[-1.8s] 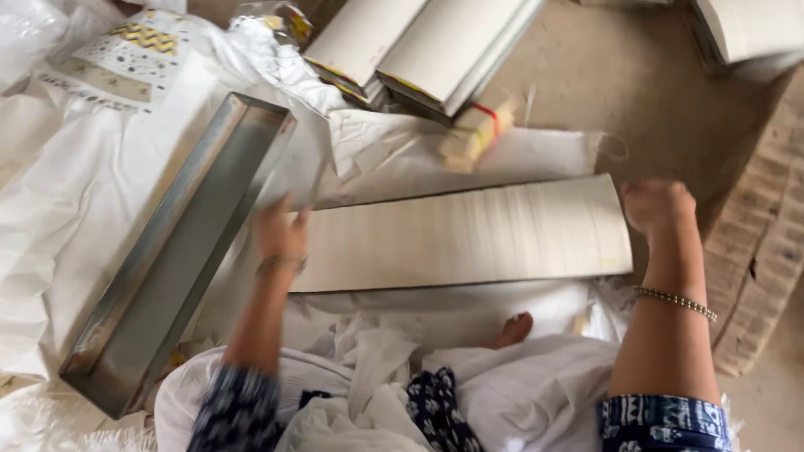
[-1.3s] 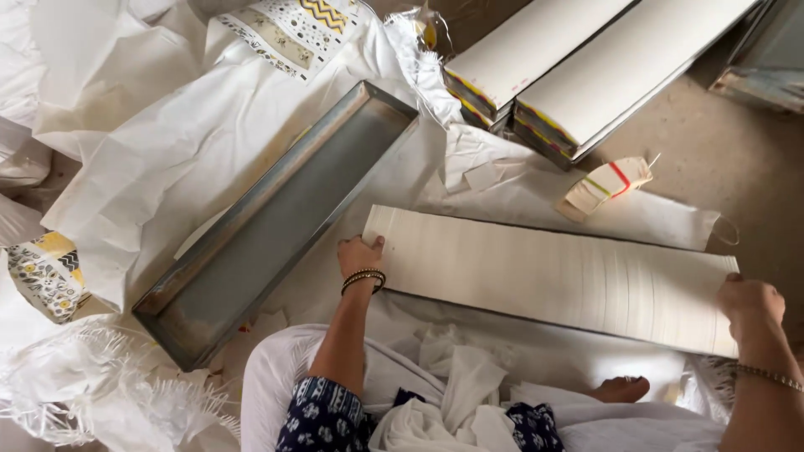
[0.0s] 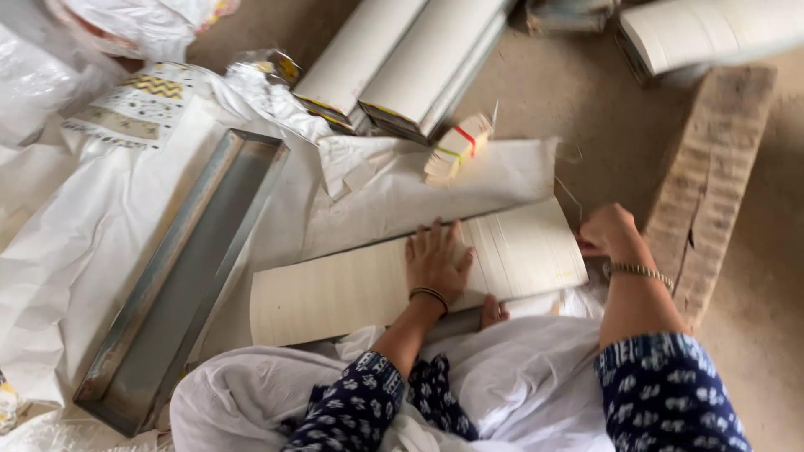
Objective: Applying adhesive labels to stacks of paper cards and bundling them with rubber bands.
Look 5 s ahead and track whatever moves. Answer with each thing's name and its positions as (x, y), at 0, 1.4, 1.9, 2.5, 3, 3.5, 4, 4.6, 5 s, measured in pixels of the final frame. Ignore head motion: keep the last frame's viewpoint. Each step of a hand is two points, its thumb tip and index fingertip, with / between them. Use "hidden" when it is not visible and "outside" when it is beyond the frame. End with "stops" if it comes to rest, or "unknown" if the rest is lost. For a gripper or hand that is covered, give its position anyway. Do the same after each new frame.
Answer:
empty long grey metal tray: (183, 279) (183, 279) (208, 243) (108, 248) (74, 276) (97, 268) (176, 248) (139, 251) (135, 253)
long tray packed with cream cards: (415, 274) (466, 234) stops
left hand: (471, 251)/(452, 219) (425, 236)/(425, 223) (199, 325)/(196, 316) (56, 284)/(54, 284) (43, 296)/(46, 293) (141, 306)/(134, 303) (197, 301)/(199, 299) (178, 300)/(169, 296) (174, 300)/(170, 296)
right hand: (576, 230)/(576, 225) (490, 189)/(502, 186) unknown

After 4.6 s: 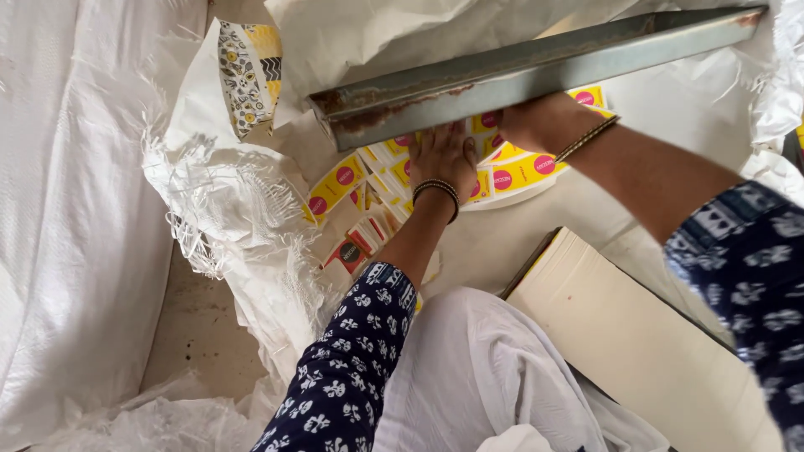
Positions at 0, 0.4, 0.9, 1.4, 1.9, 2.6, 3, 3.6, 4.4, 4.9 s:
empty long grey metal tray: (534, 75) (545, 77) (544, 93) (547, 109) (546, 26) stops
thin stack of yellow labels with pink dots: hidden hidden hidden (579, 182) (736, 403) (467, 412) (468, 424) (500, 440) outside outside
left hand: (470, 141)/(460, 121) (471, 140)/(464, 125) (473, 156)/(470, 151) (476, 155)/(470, 166) (407, 246)/(401, 260) (443, 382)/(450, 379) (395, 430)/(427, 368) (458, 402)/(466, 413) outside outside
right hand: (506, 113)/(504, 105) (536, 129)/(513, 115) (526, 154)/(516, 139) (608, 177)/(577, 178) (771, 422)/(740, 411) outside/(488, 398) (490, 440)/(482, 421) outside/(554, 422) outside outside

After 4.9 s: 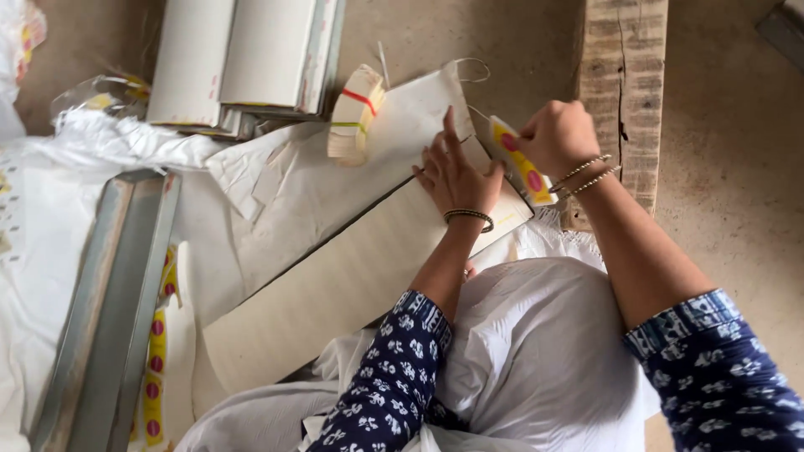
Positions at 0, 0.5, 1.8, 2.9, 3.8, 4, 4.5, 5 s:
thin stack of yellow labels with pink dots: (523, 161) (509, 168) (516, 170) (508, 170) (511, 172) (508, 172) (508, 174) (502, 172)
right hand: (509, 138)/(523, 133) (487, 145)/(495, 149) (486, 147)/(493, 144) (522, 186)/(530, 173) (498, 145)/(504, 140) (496, 146)/(503, 142) (505, 171)/(514, 168) (525, 202)/(531, 198)

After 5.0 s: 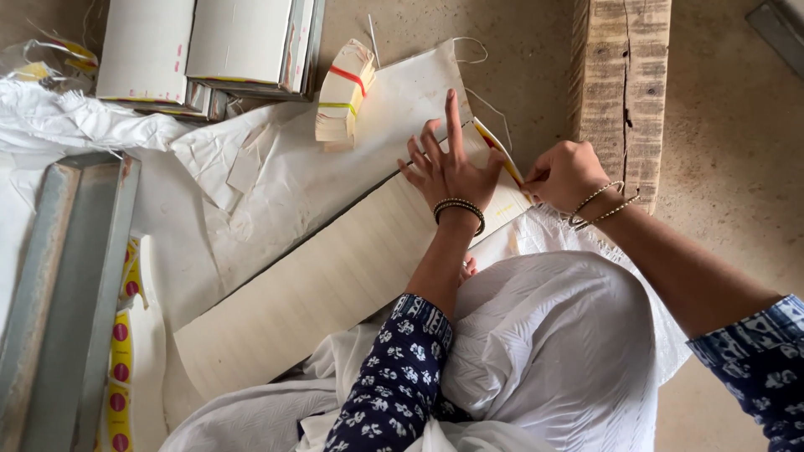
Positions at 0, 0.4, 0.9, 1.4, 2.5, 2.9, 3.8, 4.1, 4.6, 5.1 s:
empty long grey metal tray: (60, 308) (60, 308) (60, 308) (60, 308) (60, 308) (60, 308) (134, 331) (151, 298) (155, 281) (83, 295)
thin stack of yellow labels with pink dots: hidden hidden hidden hidden hidden hidden (168, 408) (177, 400) (184, 369) (543, 378)
left hand: (503, 156)/(449, 95) (502, 152)/(446, 100) (503, 152)/(447, 103) (499, 157)/(446, 101) (171, 438)/(151, 438) (155, 445)/(156, 433) outside (160, 442)/(124, 418) (154, 430)/(122, 410) (514, 368)/(522, 367)
right hand: (525, 188)/(531, 185) (491, 139)/(497, 133) (495, 148)/(502, 148) (517, 170)/(522, 168) unknown

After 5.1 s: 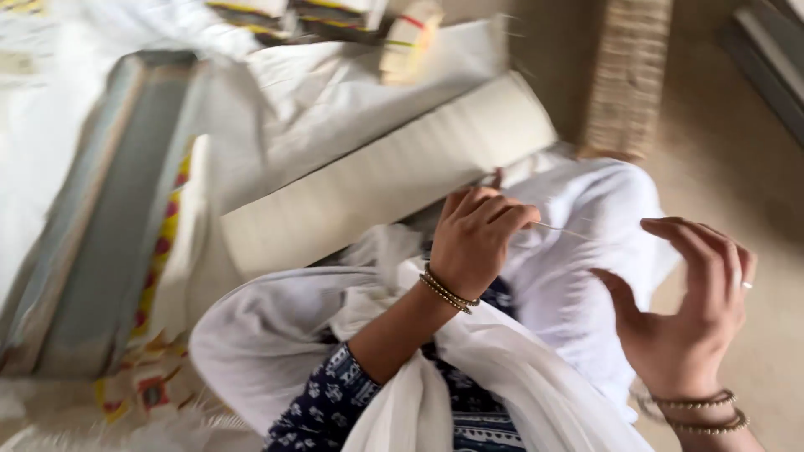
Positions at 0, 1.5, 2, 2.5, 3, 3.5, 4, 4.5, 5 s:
thin stack of yellow labels with pink dots: (546, 226) (565, 42) (536, 74) (531, 84) (634, 86) (625, 170) (594, 153) (565, 72) (541, 96)
left hand: (523, 220)/(530, 218) (519, 59)/(491, 25) (528, 68)/(483, 11) (535, 63)/(487, 9) (508, 90)/(506, 73) (616, 173)/(620, 120) (583, 157)/(594, 147) (528, 65)/(487, 19) (534, 74)/(488, 16)
right hand: (588, 256)/(641, 214) (567, 24)/(576, 18) (532, 61)/(541, 57) (529, 69)/(526, 69) (638, 79)/(636, 69) (651, 188)/(632, 157) (622, 167)/(626, 158) (561, 42)/(569, 35) (532, 72)/(536, 68)

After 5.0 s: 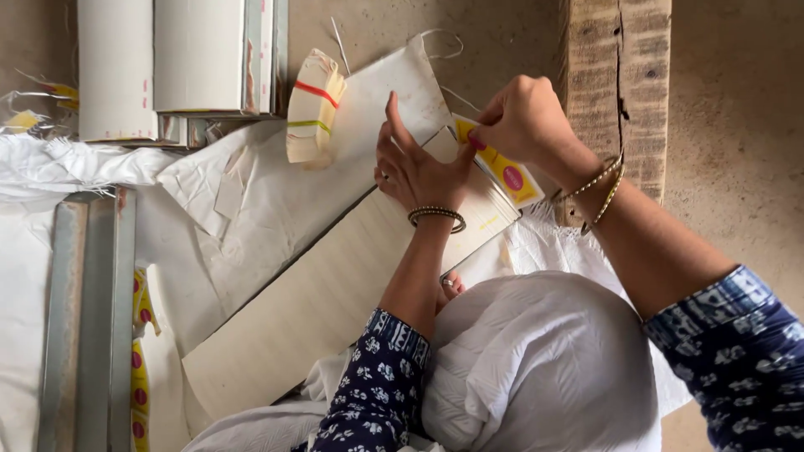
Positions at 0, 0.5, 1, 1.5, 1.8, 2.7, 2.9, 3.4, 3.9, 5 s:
right hand: (478, 132)/(484, 121) (479, 133)/(485, 126) (470, 140)/(471, 131) (506, 180)/(499, 140) (517, 198)/(505, 146) (474, 131)/(480, 129) (475, 133)/(478, 129) (466, 130)/(474, 123) (473, 135)/(472, 125) (487, 145)/(488, 143)

